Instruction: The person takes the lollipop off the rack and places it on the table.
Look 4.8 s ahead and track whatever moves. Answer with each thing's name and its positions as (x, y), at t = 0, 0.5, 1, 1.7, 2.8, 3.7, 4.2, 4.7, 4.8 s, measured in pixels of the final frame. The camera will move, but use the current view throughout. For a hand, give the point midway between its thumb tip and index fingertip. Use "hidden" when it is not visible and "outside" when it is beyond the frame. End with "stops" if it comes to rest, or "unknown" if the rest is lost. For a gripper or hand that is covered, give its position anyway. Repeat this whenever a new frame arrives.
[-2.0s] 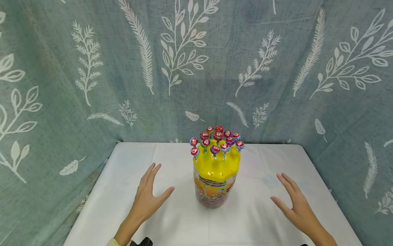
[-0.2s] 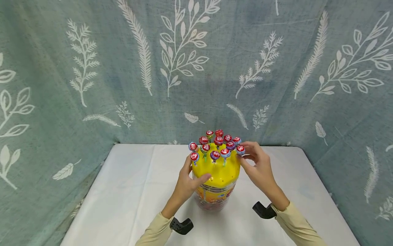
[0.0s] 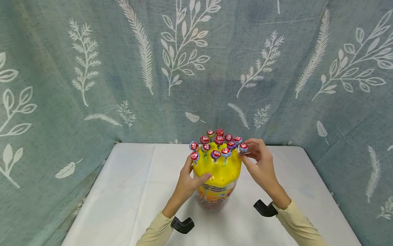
blue-wrapped lollipop: (244, 148) (249, 140) (247, 142) (241, 149) hidden hidden hidden hidden hidden
right hand: (234, 148) (240, 143) (238, 143) (234, 150) (228, 163) (230, 162) (233, 155) (236, 145) (237, 144)

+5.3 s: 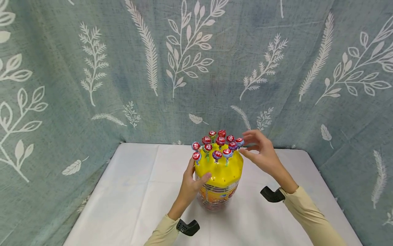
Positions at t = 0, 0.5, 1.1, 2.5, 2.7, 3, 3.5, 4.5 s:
blue-wrapped lollipop: (240, 141) (240, 142) (247, 134) (250, 152) (250, 154) (250, 157) (247, 160) (248, 166)
right hand: (233, 142) (232, 143) (239, 136) (242, 152) (242, 154) (241, 157) (240, 160) (239, 165)

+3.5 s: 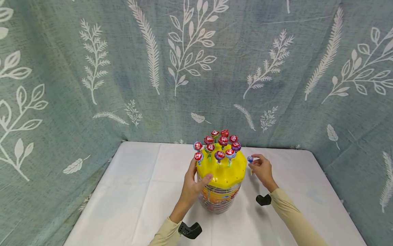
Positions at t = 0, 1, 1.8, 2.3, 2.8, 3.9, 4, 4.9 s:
blue-wrapped lollipop: (250, 160) (251, 166) stops
right hand: (242, 160) (242, 165) (246, 162) (247, 154) (248, 150) (232, 150) (230, 151) (231, 144)

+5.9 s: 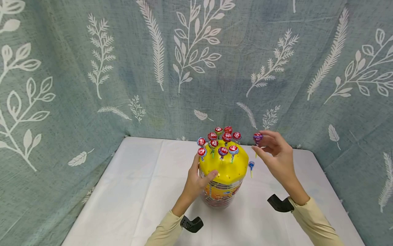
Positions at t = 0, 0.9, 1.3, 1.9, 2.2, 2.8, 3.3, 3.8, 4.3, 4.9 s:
purple-wrapped lollipop: (258, 137) (263, 144) (263, 148) (264, 156) (264, 159) (263, 164) (261, 165) stops
right hand: (249, 141) (253, 146) (254, 149) (255, 157) (255, 160) (255, 165) (253, 166) (255, 164) (256, 158) (252, 150)

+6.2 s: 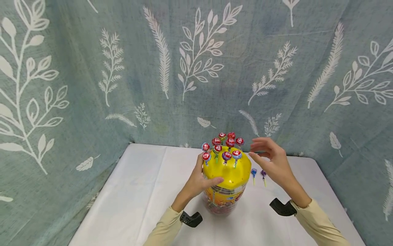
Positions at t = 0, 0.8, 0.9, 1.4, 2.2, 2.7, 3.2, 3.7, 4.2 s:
purple-wrapped lollipop: (240, 141) (242, 142) (243, 142) (252, 138) (264, 142) (270, 149) (274, 155) (277, 160) (276, 166)
right hand: (244, 147) (234, 144) (234, 144) (243, 139) (256, 145) (262, 150) (266, 156) (269, 162) (268, 167)

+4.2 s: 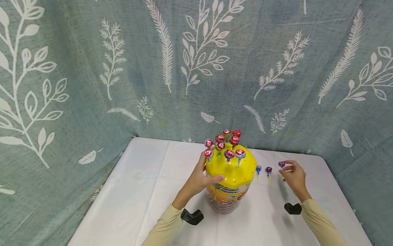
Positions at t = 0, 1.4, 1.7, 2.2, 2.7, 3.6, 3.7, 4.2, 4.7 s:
right hand: (273, 165) (274, 170) (272, 162) (267, 154) (261, 152) (239, 155) (237, 155) (234, 155) (238, 152)

